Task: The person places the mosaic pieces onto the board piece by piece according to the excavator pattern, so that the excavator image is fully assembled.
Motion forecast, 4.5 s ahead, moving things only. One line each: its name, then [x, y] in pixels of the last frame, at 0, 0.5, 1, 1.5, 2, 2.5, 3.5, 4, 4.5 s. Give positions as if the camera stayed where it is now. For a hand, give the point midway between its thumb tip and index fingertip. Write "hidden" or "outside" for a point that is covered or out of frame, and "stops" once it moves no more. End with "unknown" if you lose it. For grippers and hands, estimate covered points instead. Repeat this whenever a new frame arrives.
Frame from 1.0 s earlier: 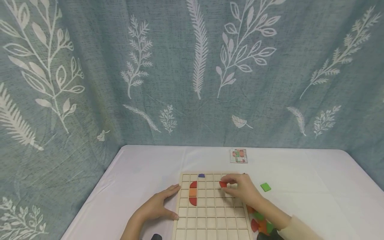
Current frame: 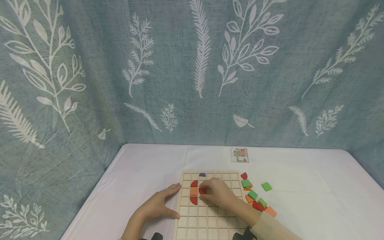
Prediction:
lime green square tile: [266, 187] [266, 187] [266, 187] [266, 187] [266, 187] [266, 187] [267, 187] [270, 184] [273, 179]
right hand: [192, 190] [193, 188] [194, 187] [211, 175] [248, 175] [260, 176] [255, 183] [258, 180] [261, 174]

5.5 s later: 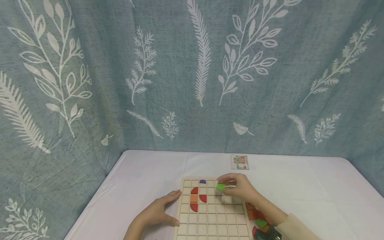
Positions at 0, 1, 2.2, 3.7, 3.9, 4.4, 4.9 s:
lime green square tile: [221, 187] [203, 191] stops
green square tile: [246, 191] [246, 191] hidden [245, 189] [246, 189] [243, 187] [222, 186]
right hand: [211, 184] [193, 189] [211, 180] [235, 186] [235, 186] [232, 184] [213, 184]

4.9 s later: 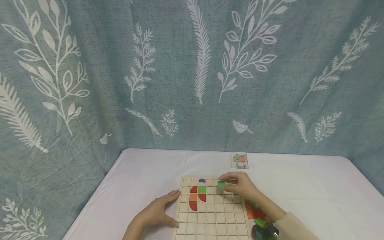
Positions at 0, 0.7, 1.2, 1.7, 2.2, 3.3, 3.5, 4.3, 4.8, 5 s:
green square tile: [221, 184] [212, 189] stops
orange square tile: [270, 219] [270, 219] [270, 219] [270, 219] [270, 219] [272, 218] [272, 217] [274, 206] [250, 194] [238, 188]
right hand: [212, 182] [202, 187] [200, 187] [202, 185] [228, 181] [256, 213] [257, 214] [260, 203] [238, 190] [226, 185]

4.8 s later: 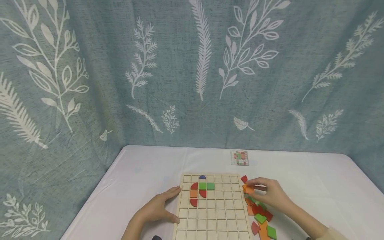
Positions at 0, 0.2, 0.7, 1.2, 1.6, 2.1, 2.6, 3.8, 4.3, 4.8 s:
orange square tile: [249, 191] [237, 185] [215, 178] [210, 179] stops
green square tile: [253, 199] [253, 199] [253, 199] [253, 199] [253, 199] [253, 199] [253, 199] [253, 198] [255, 195] [255, 191]
right hand: [238, 187] [226, 181] [206, 174] [200, 176] [200, 176] [212, 171] [236, 183] [240, 195] [242, 192] [241, 188]

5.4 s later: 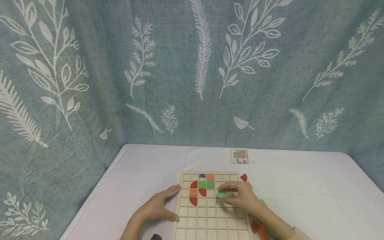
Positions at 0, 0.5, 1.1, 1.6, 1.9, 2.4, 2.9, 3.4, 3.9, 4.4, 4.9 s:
green square tile: [221, 194] [211, 201] stops
lime green square tile: [261, 217] [261, 217] [261, 217] [261, 217] [261, 217] [261, 217] [261, 217] [261, 218] [260, 218] [263, 209] [247, 201]
right hand: [211, 192] [200, 200] [199, 200] [210, 194] [229, 192] [245, 202] [245, 210] [245, 215] [245, 215] [248, 205] [234, 197]

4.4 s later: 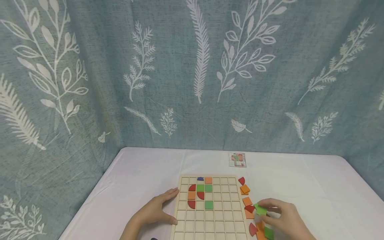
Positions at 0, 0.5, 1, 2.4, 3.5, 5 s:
lime green square tile: [261, 211] [245, 203] [213, 194] [209, 194] stops
right hand: [246, 208] [232, 199] [202, 192] [198, 194] [239, 195] [237, 197]

